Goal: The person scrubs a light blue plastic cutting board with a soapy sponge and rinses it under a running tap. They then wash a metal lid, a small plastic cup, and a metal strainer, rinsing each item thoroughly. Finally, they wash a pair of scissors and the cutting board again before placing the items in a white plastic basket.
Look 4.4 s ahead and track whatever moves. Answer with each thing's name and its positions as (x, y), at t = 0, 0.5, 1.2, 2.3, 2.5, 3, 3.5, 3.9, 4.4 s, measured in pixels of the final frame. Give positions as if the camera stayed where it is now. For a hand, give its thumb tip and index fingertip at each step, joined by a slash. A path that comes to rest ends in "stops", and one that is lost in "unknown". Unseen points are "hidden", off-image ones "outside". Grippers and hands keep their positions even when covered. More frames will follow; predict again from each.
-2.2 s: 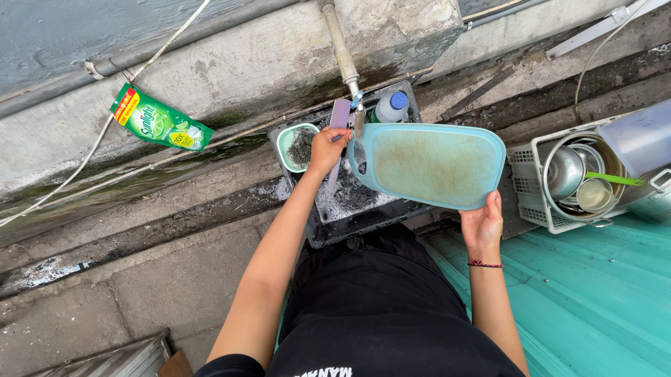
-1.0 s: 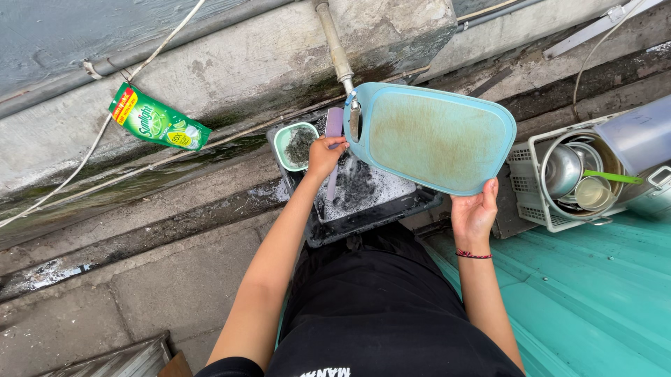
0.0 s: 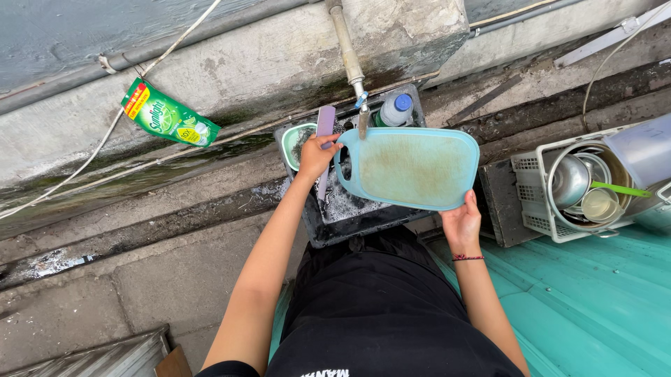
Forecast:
light blue plastic cutting board: (407, 168) (376, 164) (314, 179) (409, 173) (413, 173) (393, 170) (386, 158) (363, 160) (323, 169)
purple kitchen knife: (324, 147) (298, 149) (237, 188) (284, 179) (290, 174) (300, 155) (299, 156) (281, 168) (245, 181)
left hand: (340, 146)/(337, 135) (316, 150)/(309, 147) (258, 188)/(252, 186) (297, 188)/(297, 181) (305, 177)/(305, 169) (315, 164)/(312, 156) (317, 167)/(311, 157) (302, 170)/(294, 160) (260, 178)/(257, 176)
right hand: (469, 190)/(461, 178) (436, 178)/(422, 166) (368, 154)/(351, 166) (465, 179)/(470, 159) (474, 175)/(478, 157) (448, 159)/(450, 141) (447, 150)/(449, 130) (422, 151)/(424, 132) (380, 154)/(379, 138)

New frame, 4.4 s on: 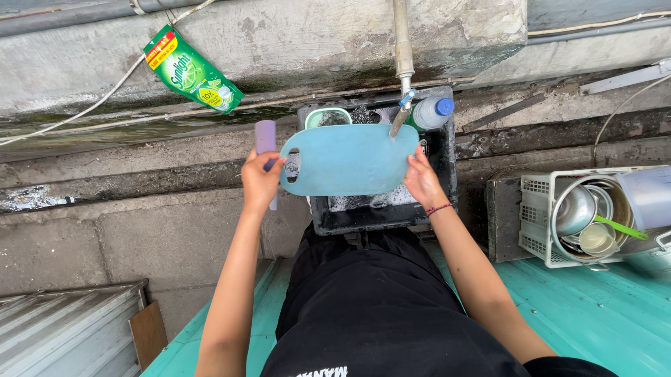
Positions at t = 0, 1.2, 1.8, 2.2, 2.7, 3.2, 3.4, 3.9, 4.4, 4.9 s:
light blue plastic cutting board: (349, 160) (396, 196) (359, 180) (334, 191) (290, 184) (235, 191) (173, 205) outside (118, 183) outside
purple kitchen knife: (268, 159) (289, 179) (301, 187) (285, 215) (234, 210) (161, 199) (95, 207) outside outside outside
blue tap handle: (407, 98) (407, 98) (407, 98) (407, 98) (403, 104) (398, 111) (374, 120) (234, 196) hidden hidden
left hand: (284, 159)/(281, 156) (303, 172)/(304, 171) (316, 182)/(315, 182) (307, 207)/(302, 208) (264, 202)/(259, 204) (191, 195)/(186, 197) (132, 208)/(125, 211) outside outside outside
right hand: (409, 156)/(409, 137) (466, 197)/(456, 178) (414, 177)/(402, 167) (404, 128)/(389, 127) (423, 76)/(409, 93) (392, 107)/(410, 99) (374, 104)/(396, 97) (71, 209)/(73, 197) (116, 183)/(107, 167) outside

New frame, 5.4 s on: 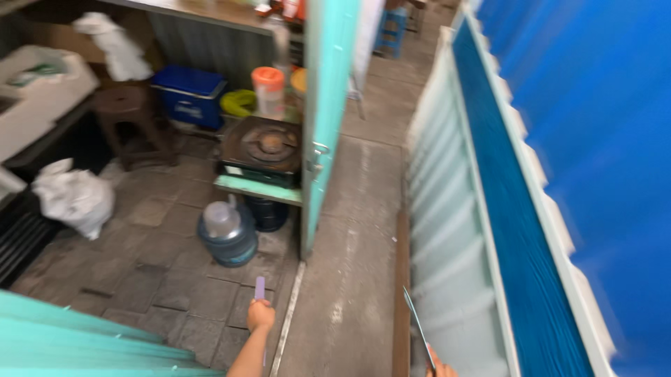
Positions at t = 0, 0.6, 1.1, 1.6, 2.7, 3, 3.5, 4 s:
light blue plastic cutting board: (418, 327) (332, 229) (203, 195) (39, 117) (105, 27) (144, 23) (167, 18) (182, 19)
purple kitchen knife: (260, 295) (230, 238) (156, 203) outside (84, 20) (133, 17) (158, 13) (170, 13)
dark scouring pad: hidden hidden (308, 29) (308, 29) (308, 29) (308, 29) (297, 26) (287, 22)
left hand: (268, 304)/(269, 299) (239, 238)/(239, 231) (171, 207)/(165, 197) (2, 124)/(7, 116) (90, 22)/(90, 27) (136, 17)/(135, 23) (163, 10)/(161, 12) (176, 12)/(176, 15)
right hand: (421, 336)/(426, 322) (340, 223)/(331, 215) (216, 184)/(210, 183) (67, 100)/(58, 88) (185, 22)/(189, 25) (231, 7)/outside outside outside

